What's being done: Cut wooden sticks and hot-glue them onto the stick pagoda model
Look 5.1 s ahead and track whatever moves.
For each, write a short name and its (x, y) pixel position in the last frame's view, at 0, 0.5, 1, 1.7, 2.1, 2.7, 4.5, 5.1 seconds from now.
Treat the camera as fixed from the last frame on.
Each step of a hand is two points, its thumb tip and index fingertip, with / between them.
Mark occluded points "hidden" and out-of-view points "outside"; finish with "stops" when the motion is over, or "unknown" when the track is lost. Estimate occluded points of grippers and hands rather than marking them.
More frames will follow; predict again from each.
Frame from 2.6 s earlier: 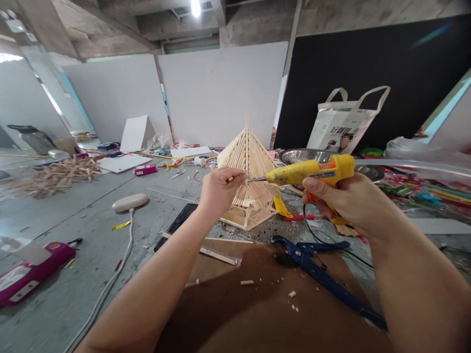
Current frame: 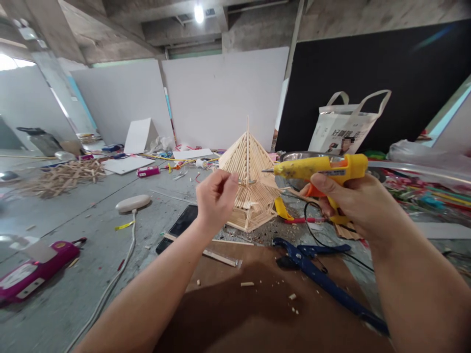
yellow hot glue gun: (331, 173) (317, 173) (301, 184) (305, 181) (318, 172) (329, 165) hidden (357, 231)
long wooden stick in wrapper: (205, 252) (205, 252) (205, 252) (205, 252) (205, 252) (205, 252) (205, 252) (199, 245)
left hand: (238, 177)/(235, 192) (259, 237)/(257, 246) (249, 232)/(247, 219) (237, 215)/(233, 216) (235, 212)/(234, 214) (233, 215)/(234, 210) (251, 292)/(248, 287) (237, 249)/(233, 245)
right hand: (310, 175)/(311, 190) (323, 162)/(312, 164) (305, 172)/(294, 175) (310, 167)/(294, 169) (326, 161)/(306, 165) (346, 154)/(318, 168) unknown

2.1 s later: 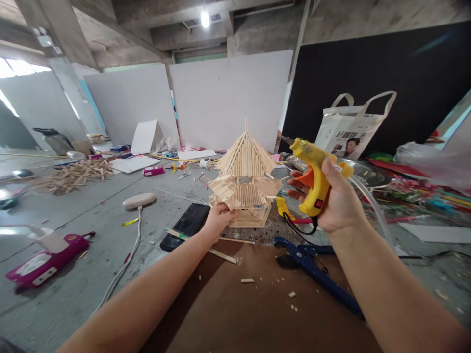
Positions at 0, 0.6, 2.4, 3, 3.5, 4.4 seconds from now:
yellow hot glue gun: (316, 171) (327, 163) hidden (355, 229) stops
blue cutting pliers: (311, 265) (311, 265) (311, 265) (311, 265) (312, 271) (345, 222)
left hand: (237, 211)/(236, 213) (235, 213)/(236, 209) (251, 289)/(248, 284) (238, 247)/(235, 243) (252, 285)/(250, 283) (242, 263)/(254, 261)
right hand: (325, 161)/(306, 165) (344, 153)/(317, 167) unknown

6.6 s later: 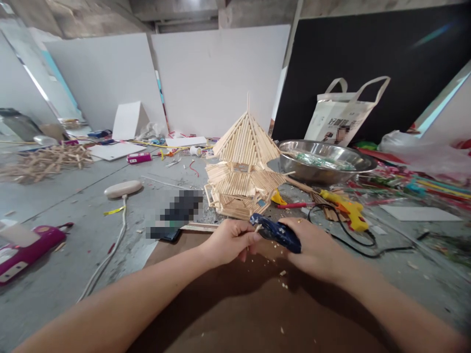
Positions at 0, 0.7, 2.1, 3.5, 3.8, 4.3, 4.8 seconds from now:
left hand: (260, 236)/(253, 250) (262, 240)/(257, 244) (265, 233)/(260, 241) (264, 233)/(258, 246) (265, 234)/(259, 247) (264, 232)/(257, 244) (259, 232)/(255, 239)
right hand: (290, 248)/(277, 233) (290, 252)/(282, 245) (289, 251)/(285, 246) (289, 251)/(283, 240) (288, 249)/(277, 232) (289, 250)/(285, 244) (290, 252)/(286, 246)

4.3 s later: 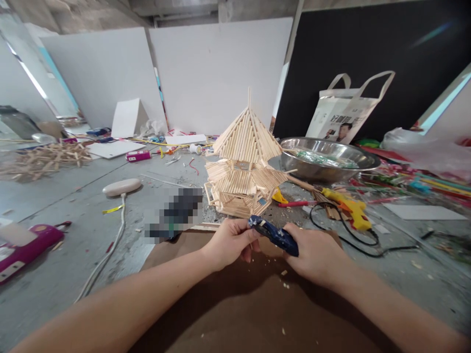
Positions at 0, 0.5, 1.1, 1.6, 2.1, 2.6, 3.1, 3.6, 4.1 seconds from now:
right hand: (290, 249)/(287, 243) (291, 251)/(288, 246) (292, 252)/(277, 231) (292, 253)/(277, 232) (290, 253)/(275, 231) (288, 249)/(276, 234) (291, 251)/(280, 239) (289, 252)/(284, 243) (290, 251)/(287, 245)

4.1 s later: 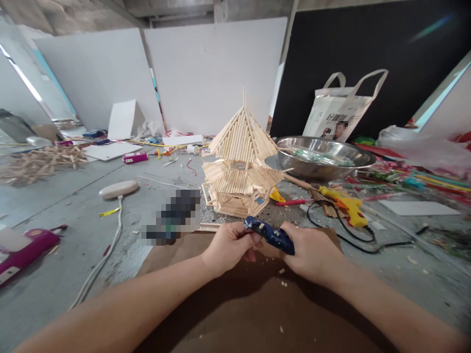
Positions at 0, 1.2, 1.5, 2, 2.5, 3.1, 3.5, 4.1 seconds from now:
yellow hot glue gun: (347, 205) (347, 205) (347, 205) (348, 202) (352, 199) (427, 89) (359, 131) (339, 150)
blue cutting pliers: (272, 235) (293, 240) stops
short wooden stick piece: hidden (262, 242) (267, 238) (282, 141) hidden hidden hidden hidden
left hand: (264, 235)/(259, 244) (260, 244)/(261, 246) (264, 239)/(269, 238) (276, 144)/(272, 145) (254, 128)/(255, 131) (247, 129)/(247, 129) (247, 132)/(248, 134) (254, 144)/(254, 146)
right hand: (287, 249)/(285, 243) (268, 238)/(266, 246) (270, 238)/(266, 245) (343, 194)/(350, 204) (364, 201)/(367, 214) (362, 135)/(378, 117) (345, 142)/(333, 145) (329, 157)/(324, 178)

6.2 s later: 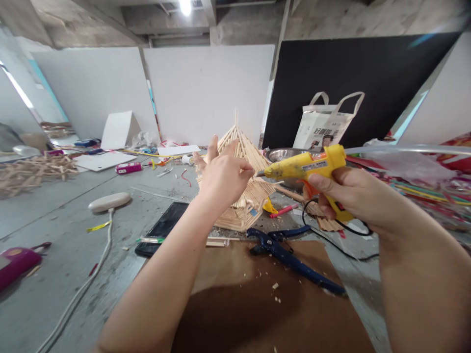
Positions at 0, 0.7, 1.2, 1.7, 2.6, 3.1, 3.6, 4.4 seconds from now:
yellow hot glue gun: (316, 172) (317, 171) (318, 171) (328, 163) (370, 138) (365, 140) stops
left hand: (249, 172)/(250, 174) (249, 172)/(251, 174) (252, 173)/(251, 174) (257, 150)/(256, 152) (254, 233)/(240, 215) (239, 209)/(249, 214) (226, 202)/(238, 207) (219, 203)/(236, 204)
right hand: (306, 177)/(308, 193) (306, 177)/(308, 193) (307, 177)/(307, 192) (318, 164)/(313, 176) (380, 135)/(350, 140) (372, 138)/(343, 138) (371, 141)/(343, 143) (369, 141)/(345, 146)

